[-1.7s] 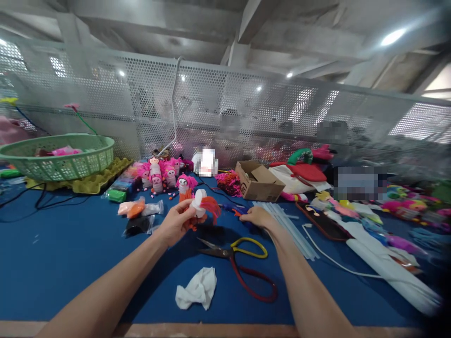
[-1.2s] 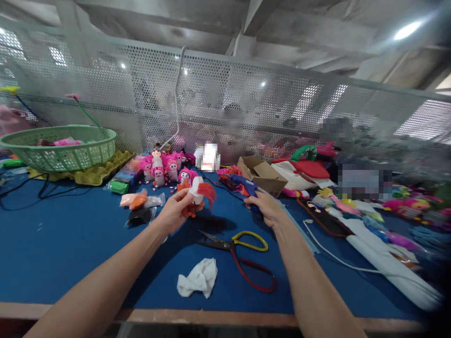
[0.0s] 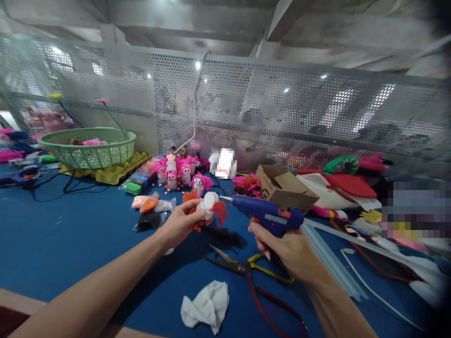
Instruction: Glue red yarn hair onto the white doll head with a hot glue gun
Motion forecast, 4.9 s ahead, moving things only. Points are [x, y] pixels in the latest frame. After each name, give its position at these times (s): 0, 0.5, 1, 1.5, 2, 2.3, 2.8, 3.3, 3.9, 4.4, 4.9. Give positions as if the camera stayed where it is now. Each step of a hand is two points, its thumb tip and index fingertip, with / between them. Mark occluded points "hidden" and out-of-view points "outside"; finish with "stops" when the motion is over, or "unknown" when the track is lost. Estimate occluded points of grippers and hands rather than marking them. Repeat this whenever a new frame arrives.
right hand: [251, 222]/[252, 232] [248, 226]/[254, 239] [250, 228]/[267, 254] [250, 227]/[263, 247] [251, 227]/[266, 251] [254, 229]/[245, 223] [256, 227]/[254, 231] [254, 229]/[254, 236] [255, 227]/[249, 228] [257, 228]/[251, 223] [259, 227]/[255, 228]

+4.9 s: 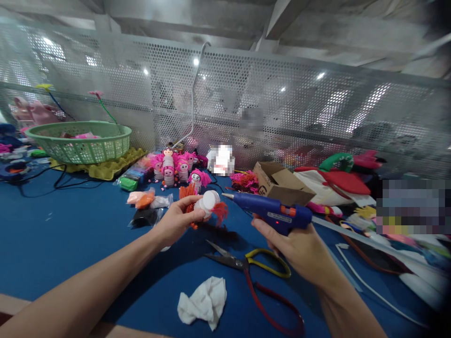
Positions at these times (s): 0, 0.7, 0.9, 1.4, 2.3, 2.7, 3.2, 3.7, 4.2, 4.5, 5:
white doll head with red yarn hair: [209, 203] [209, 205] [209, 205] [208, 207] [206, 201] [204, 198] [211, 206] [225, 238] [221, 227] [218, 217] [219, 218]
blue hot glue gun: [273, 211] [271, 210] [271, 210] [272, 206] [264, 204] [260, 204] [249, 211] [250, 212] [252, 213] [253, 215] hidden
red yarn strand: hidden hidden hidden hidden hidden hidden hidden hidden [233, 201] [256, 193] [238, 210]
left hand: [206, 213]/[206, 200] [206, 214]/[208, 201] [207, 214]/[208, 201] [201, 207]/[211, 207] [202, 206]/[207, 202] [201, 203]/[203, 198] [206, 215]/[210, 204] [215, 249]/[224, 229] [213, 233]/[225, 223] [212, 221]/[220, 217] [215, 223]/[222, 219]
right hand: [257, 222]/[253, 224] [254, 222]/[252, 227] [254, 221]/[251, 228] [255, 216]/[248, 215] [255, 206]/[251, 214] [249, 206]/[255, 217] [245, 207]/[252, 217] [217, 210]/[214, 208] [241, 189]/[241, 197] [263, 189]/[261, 191] [243, 211]/[238, 208]

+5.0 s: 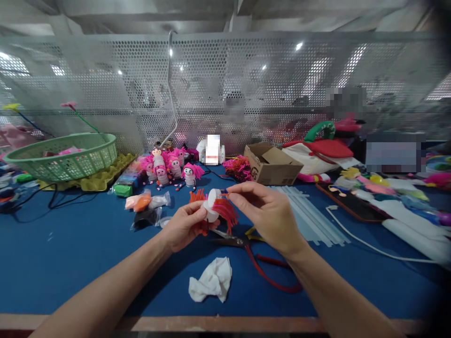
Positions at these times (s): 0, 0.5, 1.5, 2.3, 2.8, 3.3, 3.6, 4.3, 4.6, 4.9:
right hand: [231, 195]/[227, 193] [229, 198]/[224, 200] [230, 201]/[219, 200] stops

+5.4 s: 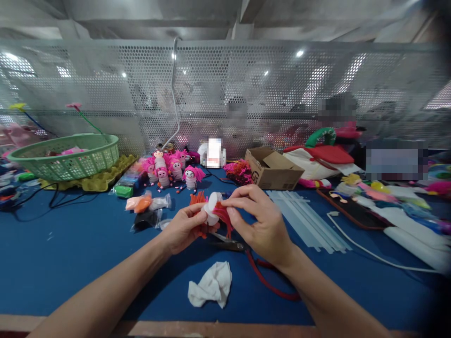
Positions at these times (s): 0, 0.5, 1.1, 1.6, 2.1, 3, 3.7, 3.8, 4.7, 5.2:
white doll head with red yarn hair: [214, 208] [214, 208] [223, 227] [223, 225] [215, 211] stops
pink yarn strand: hidden hidden [218, 205] [222, 205] [231, 197] [224, 206] [223, 207] stops
left hand: [208, 214]/[216, 209] [208, 214]/[216, 210] [215, 238]/[224, 218] [214, 236]/[223, 219] [208, 216]/[219, 210] [210, 217]/[220, 213] [209, 217]/[218, 213] stops
right hand: [232, 206]/[221, 204] [231, 207]/[219, 206] [219, 203]/[219, 213] [225, 196]/[225, 201] [238, 197]/[234, 197] [231, 205]/[225, 206] [232, 207]/[223, 202] [233, 208]/[223, 202] [232, 209]/[221, 207] [231, 210]/[220, 208]

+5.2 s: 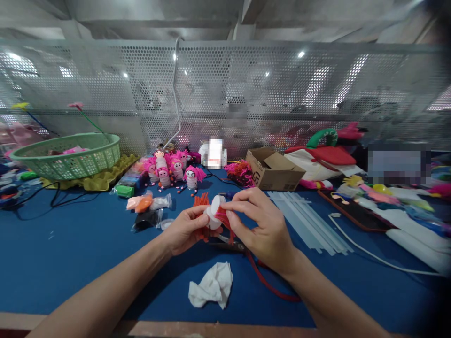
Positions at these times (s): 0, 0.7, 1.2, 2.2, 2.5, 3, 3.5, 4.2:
white doll head with red yarn hair: [216, 211] [216, 211] [216, 212] [215, 211] [215, 211] [215, 211] [214, 210] [224, 232]
pink yarn strand: [223, 210] [223, 210] [223, 211] [222, 211] [223, 211] [223, 210] [222, 209] [238, 240]
left hand: [209, 217]/[218, 211] [210, 218]/[218, 211] [209, 218]/[219, 211] [209, 218]/[218, 212] [209, 217]/[218, 211] [208, 217]/[218, 210] [208, 216]/[217, 210] [216, 246]/[225, 223]
right hand: [232, 210]/[221, 208] [234, 208]/[224, 209] [231, 210]/[221, 208] [231, 211]/[221, 210] [231, 210]/[220, 207] [232, 209]/[223, 206] [232, 209]/[222, 207] [220, 206]/[222, 221]

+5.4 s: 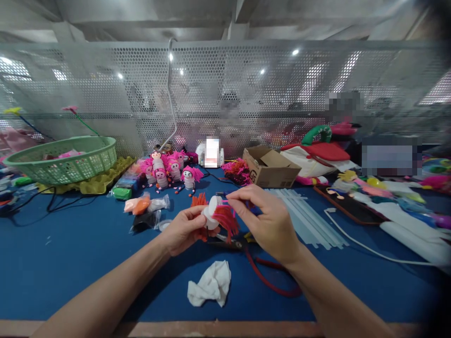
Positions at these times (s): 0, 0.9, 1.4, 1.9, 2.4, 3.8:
pink yarn strand: [228, 203] [221, 206] [221, 208] [220, 208] [221, 206] [221, 204]
right hand: [232, 201]/[227, 204] [229, 205]/[222, 206] [230, 207]/[220, 207] [231, 210]/[217, 207] [232, 208]/[219, 204] [232, 208]/[220, 204]

